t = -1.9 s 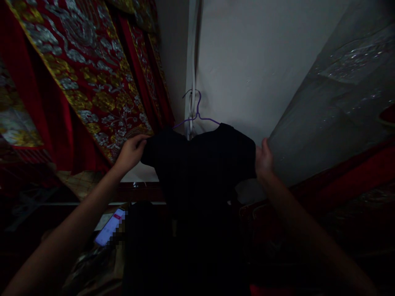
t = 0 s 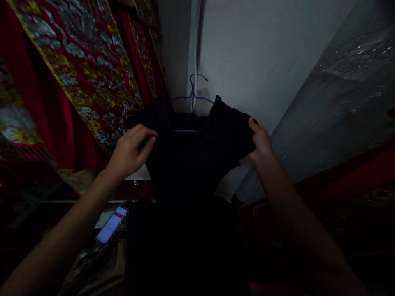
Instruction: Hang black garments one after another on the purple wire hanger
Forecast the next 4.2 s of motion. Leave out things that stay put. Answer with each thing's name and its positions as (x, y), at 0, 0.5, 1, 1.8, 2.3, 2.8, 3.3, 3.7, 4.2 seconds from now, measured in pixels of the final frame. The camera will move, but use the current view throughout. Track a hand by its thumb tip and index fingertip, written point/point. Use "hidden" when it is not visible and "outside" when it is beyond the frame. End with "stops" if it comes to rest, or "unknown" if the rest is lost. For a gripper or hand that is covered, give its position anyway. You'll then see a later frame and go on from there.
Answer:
black short-sleeved dress: (190, 185) (189, 197) (191, 196) (184, 196) (188, 195) (185, 194) (188, 193) (184, 194) (182, 192)
purple wire hanger: (193, 100) (192, 118) stops
left hand: (156, 142)/(160, 138) (181, 176)/(184, 171) (183, 175)/(181, 172) (195, 185)/(193, 185) (195, 124)/(187, 128) (183, 134)/(187, 131) (187, 138)/(188, 136) (191, 137)/(193, 140) (139, 123)/(141, 126)
right hand: (248, 116)/(242, 119) (246, 130)/(242, 130) (247, 144)/(248, 138) (192, 189)/(197, 196) (189, 190)/(195, 196) (182, 203)/(189, 206) (192, 171)/(190, 174) (194, 135)/(194, 144) (190, 168)/(194, 178)

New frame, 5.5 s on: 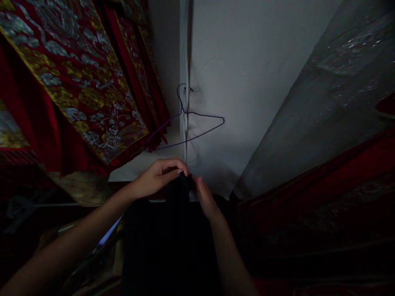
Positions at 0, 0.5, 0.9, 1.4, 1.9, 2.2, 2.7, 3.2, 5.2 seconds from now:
black short-sleeved dress: (180, 226) (195, 206) (192, 199) (176, 200) (181, 203) (179, 200) (173, 201) (184, 193) (202, 196)
left hand: (186, 171)/(188, 178) (183, 195)/(188, 186) (185, 181)/(186, 171) (153, 171)/(148, 173) unknown
right hand: (196, 176)/(180, 182) (197, 151)/(196, 152) (193, 141)/(187, 144) (195, 141)/(198, 148) (200, 142)/(206, 150) (200, 144)/(206, 152) (192, 146)/(194, 152) unknown

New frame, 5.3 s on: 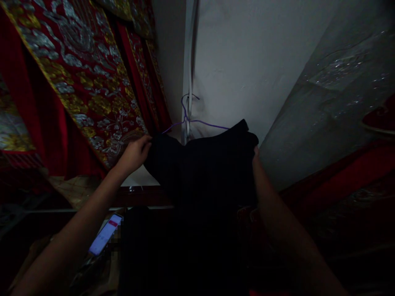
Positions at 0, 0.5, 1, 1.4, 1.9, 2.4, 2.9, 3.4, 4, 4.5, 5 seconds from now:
black short-sleeved dress: (204, 201) (194, 199) (187, 195) (188, 190) (153, 223) (173, 200) (179, 199) (173, 196) (184, 209) stops
purple wire hanger: (187, 124) (186, 124) (185, 124) (145, 131) (144, 164) (197, 130) (191, 122) (199, 125) stops
left hand: (151, 143)/(155, 140) (152, 141)/(156, 130) (146, 139)/(152, 134) (146, 138)/(146, 138) (168, 148)/(177, 161) (138, 136)/(147, 132) (159, 162)/(161, 159) unknown

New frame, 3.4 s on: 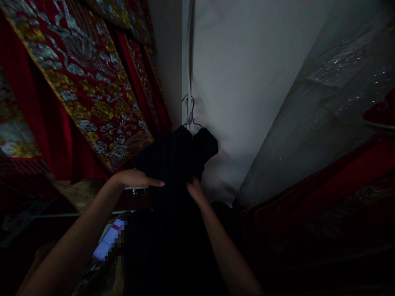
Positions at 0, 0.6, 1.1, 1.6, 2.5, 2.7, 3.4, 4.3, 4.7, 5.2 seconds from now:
black short-sleeved dress: (176, 197) (187, 210) (187, 210) (187, 210) (190, 206) (194, 202) (193, 200) (211, 204) (215, 212) (189, 234)
right hand: (183, 178)/(183, 177) (194, 185)/(197, 200) (191, 192)/(191, 202) (189, 198)/(193, 198) (199, 189)/(200, 185) (201, 144)/(200, 135) (199, 144)/(199, 146) (276, 146)/(272, 147) (274, 182)/(275, 182) (215, 181)/(213, 182)

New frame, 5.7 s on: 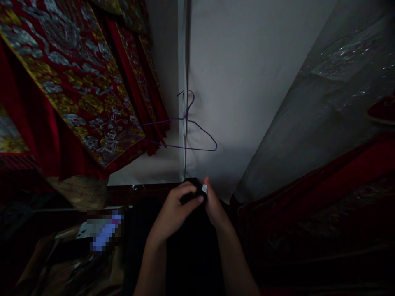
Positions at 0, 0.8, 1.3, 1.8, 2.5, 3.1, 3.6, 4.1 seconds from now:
black short-sleeved dress: (193, 243) (207, 256) (203, 222) (182, 205) (193, 204) (188, 201) (196, 195) (194, 196)
purple wire hanger: (185, 127) (185, 127) (185, 127) (185, 127) (197, 124) (194, 125) (188, 122) (191, 123)
left hand: (199, 199)/(200, 197) (204, 233)/(210, 233) (191, 199)/(188, 202) (145, 163)/(144, 169) (156, 133)/(163, 129) (155, 142)/(161, 139) (145, 137)/(149, 133) (140, 141)/(145, 140)
right hand: (206, 177)/(188, 184) (215, 222)/(211, 211) (219, 183)/(220, 169) (198, 149)/(194, 148) (215, 154)/(215, 161) (221, 153)/(226, 134) (232, 138)/(230, 141) (244, 130)/(227, 138)

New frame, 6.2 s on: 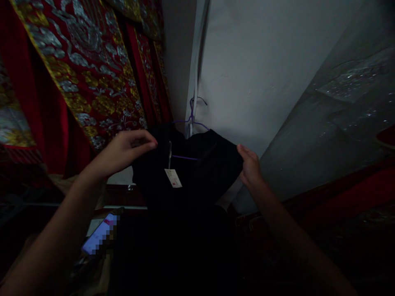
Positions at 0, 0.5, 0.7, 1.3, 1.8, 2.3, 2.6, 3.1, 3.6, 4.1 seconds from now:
black short-sleeved dress: (185, 206) (186, 209) (187, 212) (191, 213) (191, 213) (187, 215) (185, 213) (188, 212) (190, 205) (192, 203)
left hand: (157, 144)/(157, 147) (183, 203)/(187, 199) (190, 208)/(186, 210) (195, 202)/(200, 199) (204, 207)/(214, 187) (180, 198)/(171, 186) (177, 180)/(170, 167) (186, 210)/(188, 202) (195, 208)/(194, 214) (194, 145)/(197, 143)
right hand: (238, 144)/(232, 147) (239, 142)/(236, 147) (240, 160)/(247, 155) (202, 199)/(201, 210) (208, 196)/(205, 205) (193, 203)/(193, 215) (191, 206)/(191, 217) (191, 206)/(189, 219) (201, 138)/(200, 145) (201, 141)/(198, 152)

